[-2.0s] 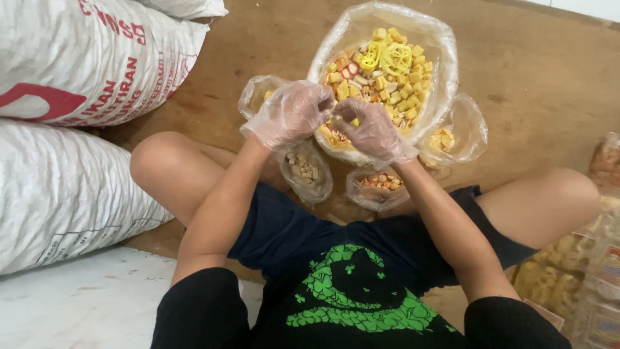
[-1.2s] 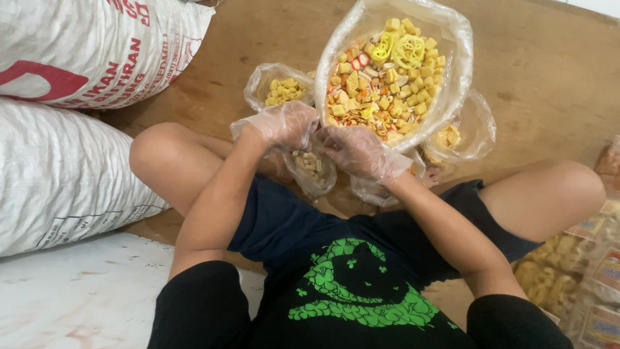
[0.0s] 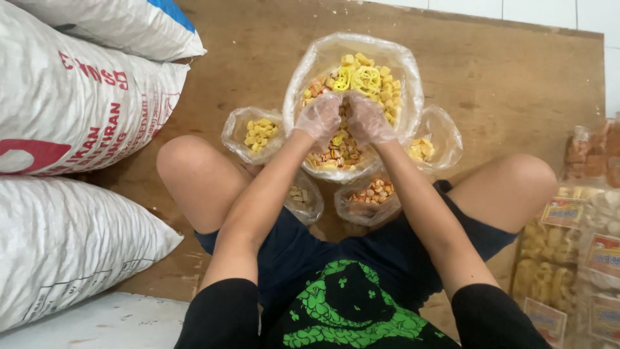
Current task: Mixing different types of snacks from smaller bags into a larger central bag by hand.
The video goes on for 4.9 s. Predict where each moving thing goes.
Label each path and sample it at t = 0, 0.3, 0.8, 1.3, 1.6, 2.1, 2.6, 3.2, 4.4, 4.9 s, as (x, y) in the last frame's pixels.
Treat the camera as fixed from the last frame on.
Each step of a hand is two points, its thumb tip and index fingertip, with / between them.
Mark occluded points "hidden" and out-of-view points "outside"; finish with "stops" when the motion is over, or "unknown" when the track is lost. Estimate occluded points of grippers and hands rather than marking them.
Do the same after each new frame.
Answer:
left hand: (333, 118)/(337, 112) (336, 116)/(347, 100) (336, 117)/(336, 122) (339, 117)/(336, 118) (338, 125)/(335, 127) (338, 114)/(338, 120) (336, 109)/(335, 115) (311, 131)/(301, 135) (278, 168)/(278, 167) (308, 144)/(305, 145)
right hand: (349, 111)/(342, 105) (356, 115)/(349, 93) (347, 116)/(345, 111) (341, 123)/(344, 120) (342, 118)/(340, 117) (349, 101)/(348, 98) (347, 103)/(344, 92) (326, 127)/(323, 121) (294, 180)/(294, 169) (315, 147)/(318, 140)

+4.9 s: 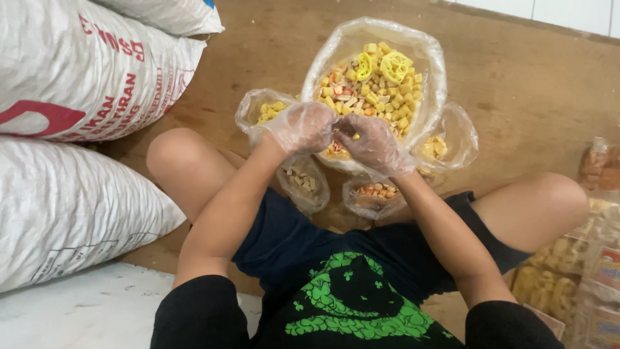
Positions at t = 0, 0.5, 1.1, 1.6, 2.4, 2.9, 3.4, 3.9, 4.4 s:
handful of beige snack pieces: hidden hidden hidden hidden hidden (372, 87) (376, 80) (362, 93) (341, 112)
left hand: (325, 131)/(321, 132) (360, 124)/(353, 118) (348, 107)/(348, 111) (351, 114)/(349, 115) (361, 111)/(355, 113) (375, 88)/(373, 88) (377, 85)/(372, 83) (361, 95)/(356, 95) (337, 113)/(329, 116)
right hand: (332, 135)/(336, 127) (366, 112)/(370, 102) (375, 123)/(377, 109) (369, 113)/(364, 107) (355, 115)/(354, 105) (365, 91)/(365, 77) (373, 84)/(376, 70) (359, 95)/(362, 84) (336, 120)/(338, 109)

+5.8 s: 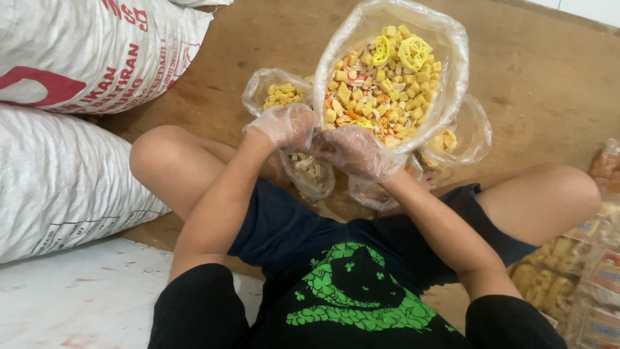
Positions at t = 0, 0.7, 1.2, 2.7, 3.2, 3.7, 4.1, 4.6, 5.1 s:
left hand: (309, 141)/(307, 136) (345, 117)/(338, 115) (359, 98)/(355, 102) (322, 74)/(318, 79) (288, 74)/(286, 81) (269, 67)/(270, 72) (301, 84)/(296, 88) (351, 106)/(345, 103) (346, 110)/(344, 116)
right hand: (316, 157)/(319, 144) (372, 99)/(370, 96) (373, 116)/(369, 113) (335, 93)/(349, 94) (299, 85)/(309, 83) (301, 86)/(300, 82) (322, 84)/(320, 80) (378, 80)/(381, 78) (391, 105)/(388, 96)

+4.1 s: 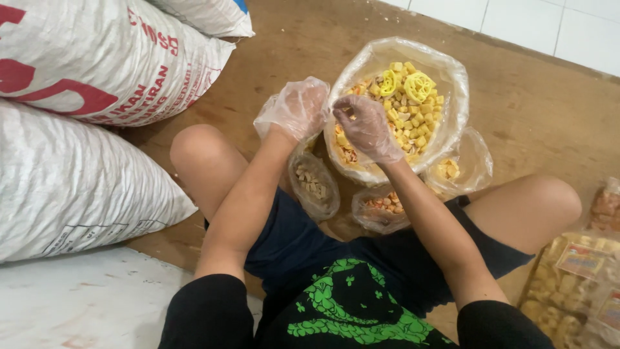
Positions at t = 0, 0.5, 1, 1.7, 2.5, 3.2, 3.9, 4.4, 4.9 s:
yellow snack cube: hidden hidden hidden hidden hidden hidden (325, 95) (300, 91) hidden
left hand: (315, 110)/(311, 113) (359, 132)/(354, 130) (354, 136)/(352, 141) (366, 148)/(362, 151) (370, 139)/(364, 142) (341, 98)/(348, 106) (280, 75)/(281, 81) (256, 74)/(256, 80) (279, 90)/(277, 92)
right hand: (334, 111)/(332, 107) (385, 110)/(388, 108) (397, 133)/(394, 125) (389, 144)/(390, 138) (386, 130)/(388, 122) (370, 108)/(380, 102) (318, 99)/(325, 89) (296, 94)/(295, 87) (304, 92)/(304, 82)

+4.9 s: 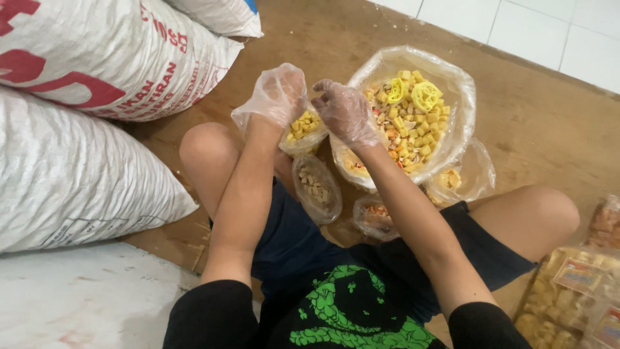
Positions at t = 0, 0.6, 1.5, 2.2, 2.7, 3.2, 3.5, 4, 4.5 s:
left hand: (291, 96)/(288, 98) (380, 118)/(381, 127) (375, 157)/(373, 155) (377, 153)/(380, 146) (373, 151)/(373, 147) (398, 121)/(393, 126) (385, 111)/(388, 112) (378, 145)/(376, 145) (381, 153)/(375, 155)
right hand: (316, 99)/(316, 89) (381, 119)/(385, 115) (391, 153)/(397, 144) (389, 152)/(390, 152) (394, 148)/(391, 144) (402, 130)/(401, 118) (422, 116)/(424, 108) (433, 120)/(444, 109) (396, 135)/(396, 123)

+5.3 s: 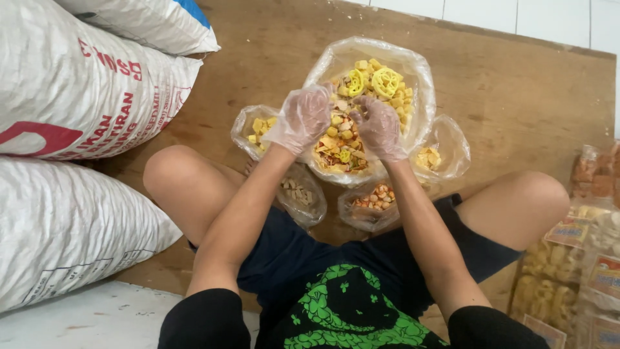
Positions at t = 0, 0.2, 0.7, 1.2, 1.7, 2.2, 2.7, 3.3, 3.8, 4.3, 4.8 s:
yellow snack cube: hidden hidden (295, 103) (263, 101) hidden hidden hidden hidden hidden hidden hidden
left hand: (323, 110)/(322, 111) (312, 102)/(306, 101) (269, 102)/(265, 106) (241, 100)/(245, 108) (240, 99)/(242, 107) (282, 95)/(281, 98) (342, 117)/(340, 119) (342, 124)/(339, 122) (342, 126)/(341, 130) (350, 124)/(350, 125) (372, 99)/(364, 99)
right hand: (349, 113)/(353, 104) (335, 108)/(338, 96) (290, 108)/(289, 96) (257, 105)/(255, 93) (259, 106)/(254, 91) (302, 96)/(298, 82) (357, 115)/(354, 104) (352, 145)/(350, 141) (353, 147)/(354, 146) (356, 133)/(355, 127) (369, 101)/(368, 92)

